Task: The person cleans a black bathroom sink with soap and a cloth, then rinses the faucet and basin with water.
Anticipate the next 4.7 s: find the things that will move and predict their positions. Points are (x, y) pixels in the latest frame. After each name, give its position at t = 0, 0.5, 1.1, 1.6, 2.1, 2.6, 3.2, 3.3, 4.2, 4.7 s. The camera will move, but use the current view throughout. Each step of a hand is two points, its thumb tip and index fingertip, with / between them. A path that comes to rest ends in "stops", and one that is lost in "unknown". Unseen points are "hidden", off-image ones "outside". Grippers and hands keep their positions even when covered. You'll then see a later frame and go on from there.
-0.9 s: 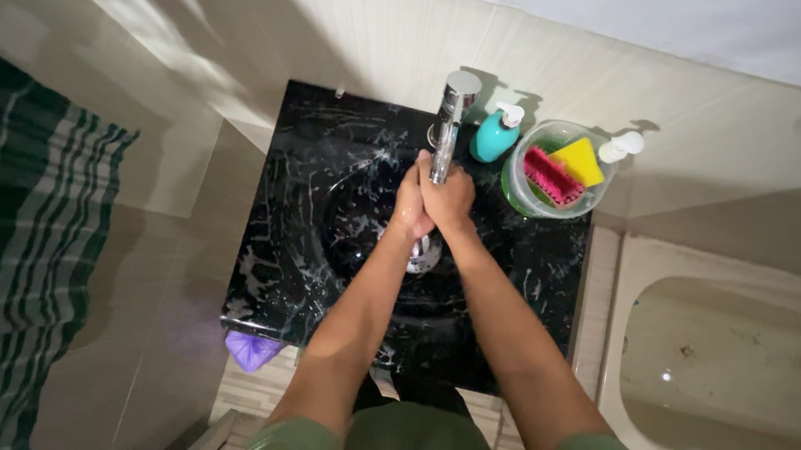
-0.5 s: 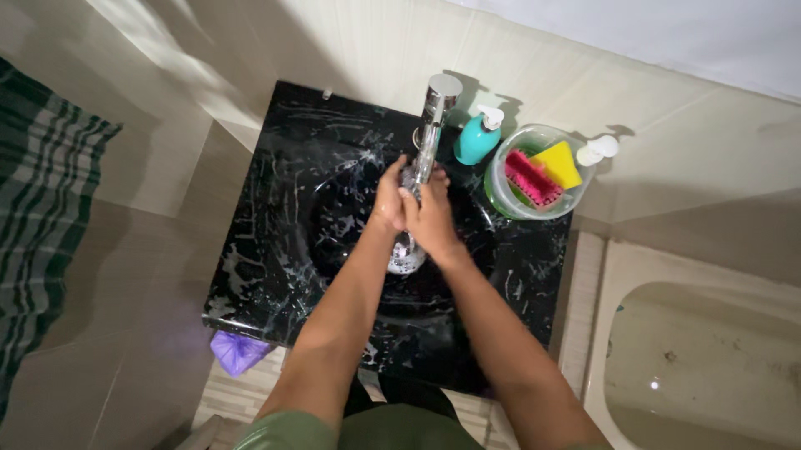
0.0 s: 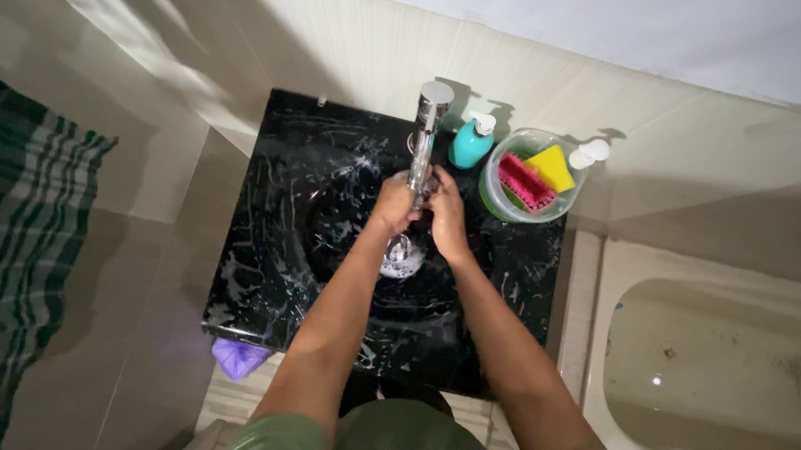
small gray cloth: (425, 186) (412, 203) (408, 201) (405, 199) (389, 202) (406, 201) hidden hidden (434, 189) (405, 186)
left hand: (422, 174)/(427, 183) (412, 166)/(423, 181) (415, 178)/(429, 181) (407, 180)/(436, 183) (402, 176)/(432, 175) (410, 180)/(426, 190) (418, 167)/(446, 172) (412, 163)/(439, 171) (431, 162)/(425, 165) (398, 173)/(417, 189)
right hand: (431, 192)/(425, 173) (428, 181)/(425, 174) (412, 191)/(422, 173) (392, 191)/(403, 168) (386, 208)/(396, 182) (396, 200)/(408, 194) (412, 188)/(422, 174) (408, 186)/(422, 168) (440, 196)/(435, 186) (413, 184)/(412, 176)

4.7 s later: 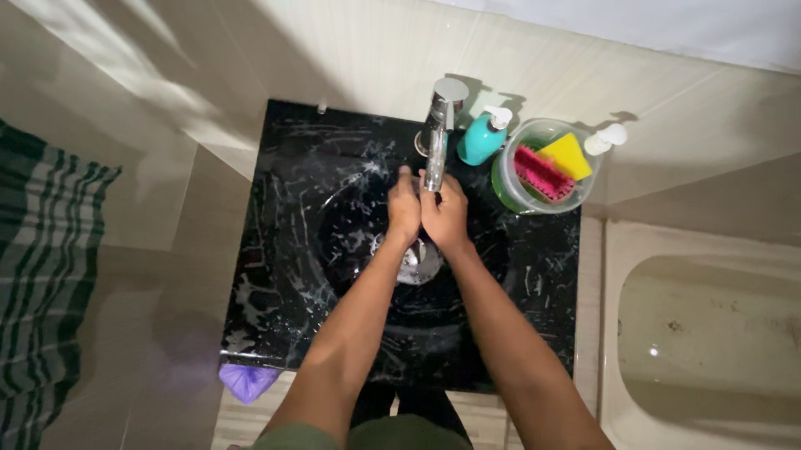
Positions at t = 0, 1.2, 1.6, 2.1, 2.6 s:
small gray cloth: (417, 185) (424, 190) (430, 197) hidden hidden
left hand: (408, 172)/(427, 187) (411, 179)/(443, 189) (425, 167)/(457, 170) (431, 169)/(451, 169) (415, 173)/(437, 175)
right hand: (428, 184)/(425, 175) (410, 175)/(423, 181) (421, 197)/(432, 172) (436, 184)/(443, 175) (415, 181)/(414, 167)

